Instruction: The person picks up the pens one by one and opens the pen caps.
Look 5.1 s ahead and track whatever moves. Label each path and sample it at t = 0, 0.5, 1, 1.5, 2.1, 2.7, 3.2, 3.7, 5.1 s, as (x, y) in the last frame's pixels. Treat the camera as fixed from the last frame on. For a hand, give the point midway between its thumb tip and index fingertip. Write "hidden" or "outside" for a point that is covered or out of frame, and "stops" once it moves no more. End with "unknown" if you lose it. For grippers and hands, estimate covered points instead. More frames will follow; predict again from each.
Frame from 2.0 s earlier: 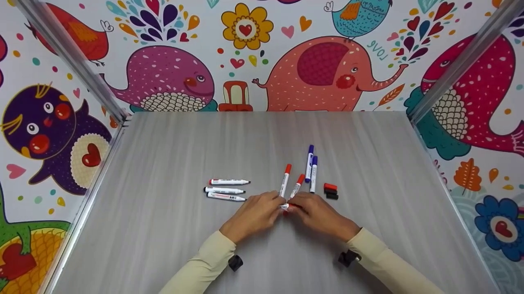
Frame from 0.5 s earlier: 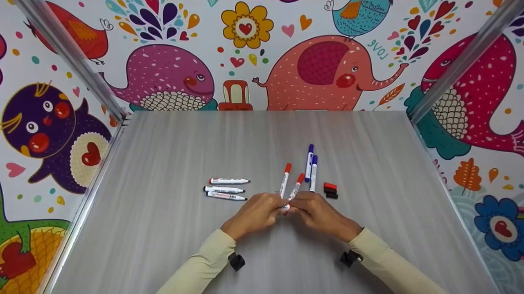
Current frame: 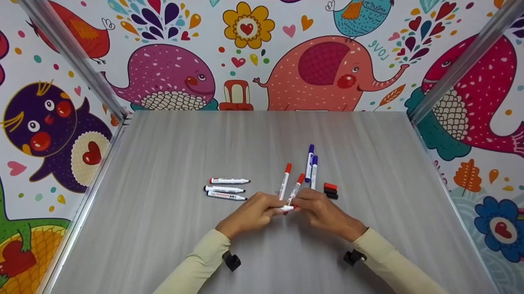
white marker with red end: (283, 209) (278, 205) (270, 207) (264, 208) (258, 209) (245, 210) (241, 212) (238, 212) (235, 211)
red marker cap: (296, 207) (297, 201) (302, 200) (305, 199) (309, 201) (320, 202) (324, 204) (329, 205) (334, 203)
left hand: (287, 213) (284, 211) (275, 213) (268, 214) (260, 214) (247, 215) (241, 217) (239, 218) (234, 217)
right hand: (291, 210) (294, 208) (298, 208) (301, 206) (308, 208) (317, 210) (323, 212) (327, 212) (331, 210)

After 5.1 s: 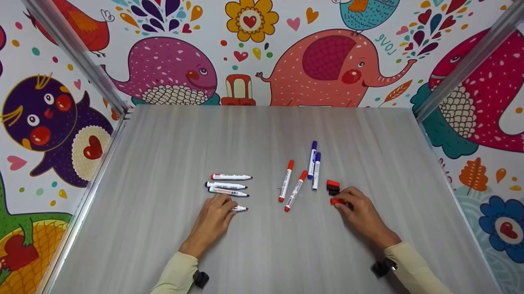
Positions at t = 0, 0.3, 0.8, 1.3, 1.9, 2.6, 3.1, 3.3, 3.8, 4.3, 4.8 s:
white marker with red end: (237, 208) (236, 208) (235, 207) (236, 204) (221, 203) stops
left hand: (236, 213) (235, 213) (235, 211) (236, 208) (248, 205) (266, 202) (272, 200) (275, 199) (280, 198) (283, 198) (285, 198)
right hand: (334, 207) (334, 207) (335, 206) (333, 203) (327, 195) (312, 188) (303, 183) (299, 181) (292, 176) (289, 174) (287, 176)

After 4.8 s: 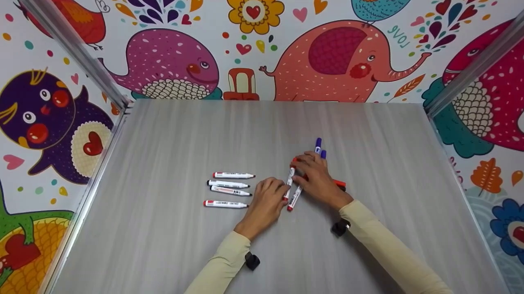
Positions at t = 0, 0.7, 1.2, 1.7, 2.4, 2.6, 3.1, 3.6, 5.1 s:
white marker with red end: (290, 180) (290, 189) (292, 195) (292, 198) (290, 198) (289, 199) stops
red marker cap: (294, 163) (294, 170) (295, 173) (294, 176) (296, 178) (297, 179) (300, 184) (304, 193) (304, 202)
right hand: (291, 175) (293, 176) (293, 178) (293, 180) (292, 183) (293, 184) (294, 191) (298, 202) (294, 211)

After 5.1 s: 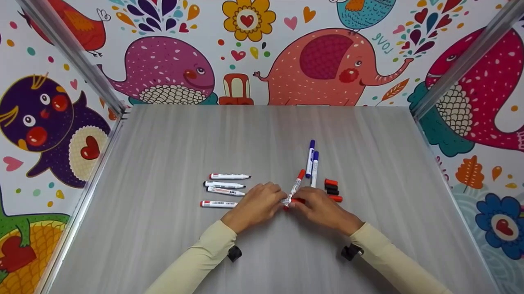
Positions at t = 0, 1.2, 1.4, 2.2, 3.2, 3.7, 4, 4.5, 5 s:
white marker with red end: (285, 201) (285, 199) (285, 200) (270, 198) (250, 192) (241, 178) (231, 171) (227, 166) (230, 163)
red marker cap: (298, 200) (295, 200) (296, 202) (314, 188) (318, 186) (325, 180) (328, 177) stops
left hand: (284, 205) (286, 204) (285, 207) (271, 202) (256, 197) (248, 188) (240, 181) (233, 176) (232, 174)
right hand: (289, 209) (289, 206) (290, 207) (309, 196) (317, 193) (323, 188) (326, 185) (329, 183) (331, 182)

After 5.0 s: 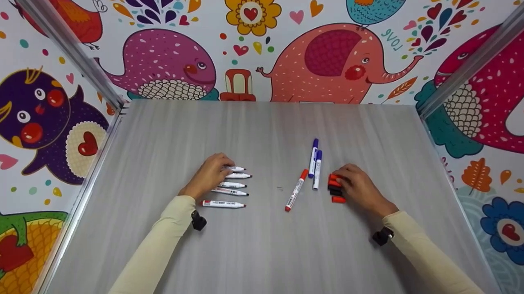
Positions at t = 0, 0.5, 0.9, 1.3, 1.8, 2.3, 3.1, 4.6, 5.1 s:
white marker with red end: (296, 190) (296, 190) (296, 190) (296, 190) (296, 190) (296, 190) (296, 190) (295, 196) (293, 201)
left hand: (233, 173) (232, 173) (233, 172) (239, 168) (254, 177) (265, 186) (280, 202) (291, 211) (291, 215)
right hand: (335, 182) (333, 181) (333, 179) (331, 178) (325, 179) (317, 179) (305, 180) (298, 180) (294, 182)

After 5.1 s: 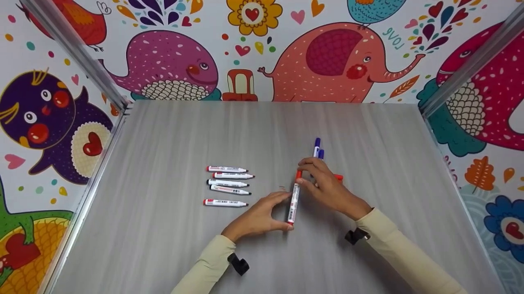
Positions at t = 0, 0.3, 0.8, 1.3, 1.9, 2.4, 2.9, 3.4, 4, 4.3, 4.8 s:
white marker with red end: (295, 200) (294, 205) (295, 209) (291, 201) (288, 197) (286, 198) (288, 198) (291, 197) (290, 199) (291, 198) (283, 194)
red marker cap: (299, 175) (299, 178) (300, 181) (303, 180) (305, 189) (303, 197) (300, 198) (300, 197) (299, 198) (300, 198) (309, 189)
left hand: (293, 214) (292, 215) (297, 220) (297, 213) (292, 206) (290, 206) (289, 204) (292, 203) (291, 205) (294, 205) (290, 200)
right hand: (296, 181) (295, 184) (296, 188) (297, 185) (298, 194) (296, 204) (293, 204) (294, 204) (295, 206) (297, 206) (305, 197)

